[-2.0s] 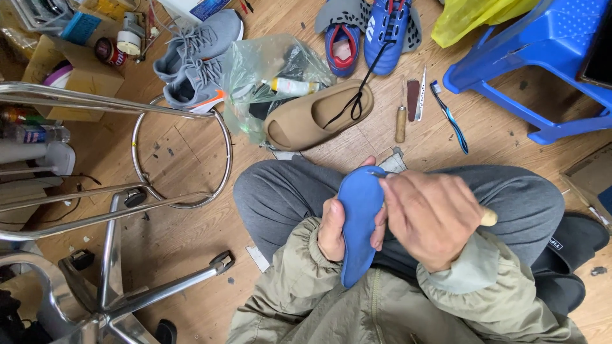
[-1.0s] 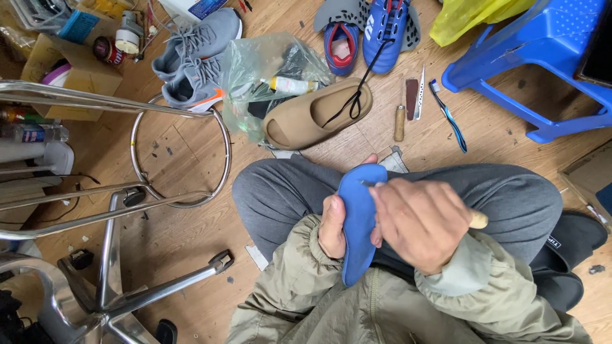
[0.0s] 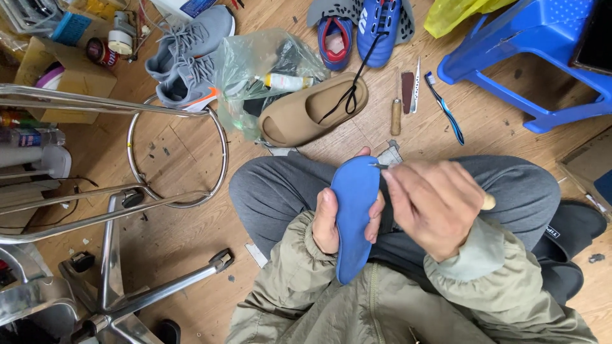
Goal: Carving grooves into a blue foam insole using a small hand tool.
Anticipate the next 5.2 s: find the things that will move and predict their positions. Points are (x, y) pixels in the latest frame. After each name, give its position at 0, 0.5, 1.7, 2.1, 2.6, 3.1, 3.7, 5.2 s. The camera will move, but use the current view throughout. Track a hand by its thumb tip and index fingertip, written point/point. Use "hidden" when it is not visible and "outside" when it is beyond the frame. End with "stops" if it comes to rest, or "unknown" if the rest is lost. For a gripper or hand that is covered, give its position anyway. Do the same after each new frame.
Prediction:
blue foam insole: (354, 216) (358, 216) (353, 217) (352, 205) (356, 225) (365, 226) (330, 252) (327, 203)
wooden-handled carving tool: (435, 184) (434, 185) (420, 188) (428, 186) (428, 179) (425, 177) (426, 169) hidden
left hand: (323, 189)/(368, 148) (332, 188)/(368, 146) (316, 179)/(370, 142) (311, 169)/(372, 157) (293, 182)/(376, 210) (306, 182)/(386, 209) (344, 238)/(341, 200) (299, 148)/(326, 158)
right hand: (390, 174)/(388, 168) (393, 174)/(391, 168) (395, 180)/(396, 180) (441, 149)/(440, 150) (429, 145)/(429, 147) (422, 143)/(422, 143) (423, 140)/(421, 138) (370, 172)/(372, 165)

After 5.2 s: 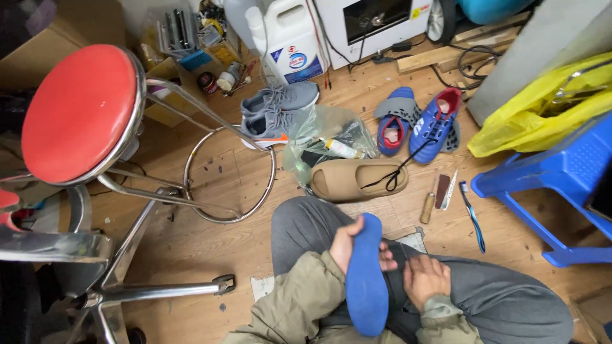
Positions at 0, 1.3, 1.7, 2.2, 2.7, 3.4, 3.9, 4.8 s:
blue foam insole: (366, 275) (471, 268) (484, 256) (456, 265) (447, 265) (438, 268) (431, 270) (429, 270)
wooden-handled carving tool: hidden hidden (497, 265) (533, 271) (526, 278) (533, 257) (523, 260) (515, 265)
left hand: (361, 215)/(382, 234) (461, 266)/(498, 251) (451, 212)/(494, 278) (433, 245)/(480, 262) (425, 244)/(475, 251) (420, 248)/(460, 258) (415, 246)/(455, 262) (414, 243)/(457, 257)
right hand: (407, 267)/(411, 262) (448, 254)/(441, 249) (503, 265)/(507, 250) (540, 297)/(530, 264) (538, 296)/(535, 274) (579, 278)/(544, 251) (547, 266)/(517, 254) (539, 270)/(511, 258)

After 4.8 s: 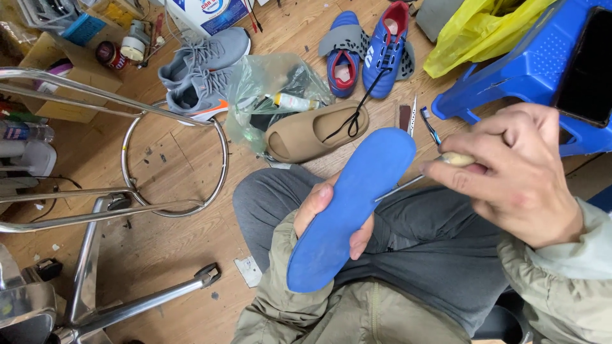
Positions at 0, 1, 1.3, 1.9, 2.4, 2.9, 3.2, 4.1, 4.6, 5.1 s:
blue foam insole: (350, 208) (357, 208) (355, 210) (357, 205) (364, 184) (352, 162) (344, 165) (341, 173) (342, 174) (345, 177)
wooden-handled carving tool: (432, 171) (435, 170) (438, 163) (436, 162) (448, 180) (405, 176) (395, 187) (389, 190) (390, 191) (394, 208)
left hand: (327, 186)/(376, 183) (334, 185)/(383, 180) (334, 187)/(382, 182) (334, 187)/(381, 176) (338, 183)/(387, 175) (338, 182)/(385, 160) (333, 189)/(377, 156) (334, 197)/(359, 195) (336, 193)/(360, 187) (338, 190)/(361, 179)
right hand: (456, 168)/(427, 166) (447, 158)/(428, 165) (455, 155)/(430, 157) (450, 160)/(427, 158) (447, 181)/(446, 173) (393, 188)/(392, 172) (380, 182)/(379, 173) (378, 180)/(369, 178) (378, 184)/(372, 180) (383, 189)/(377, 185)

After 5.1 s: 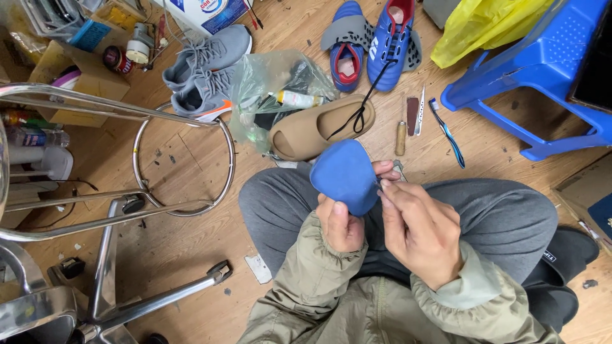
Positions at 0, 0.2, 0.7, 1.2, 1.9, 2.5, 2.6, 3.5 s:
left hand: (339, 192)/(363, 179) (344, 194)/(366, 179) (351, 194)/(375, 179) (349, 193)/(371, 175) (355, 195)/(373, 174) (353, 196)/(372, 179) (353, 195)/(372, 179) (360, 199)/(373, 170)

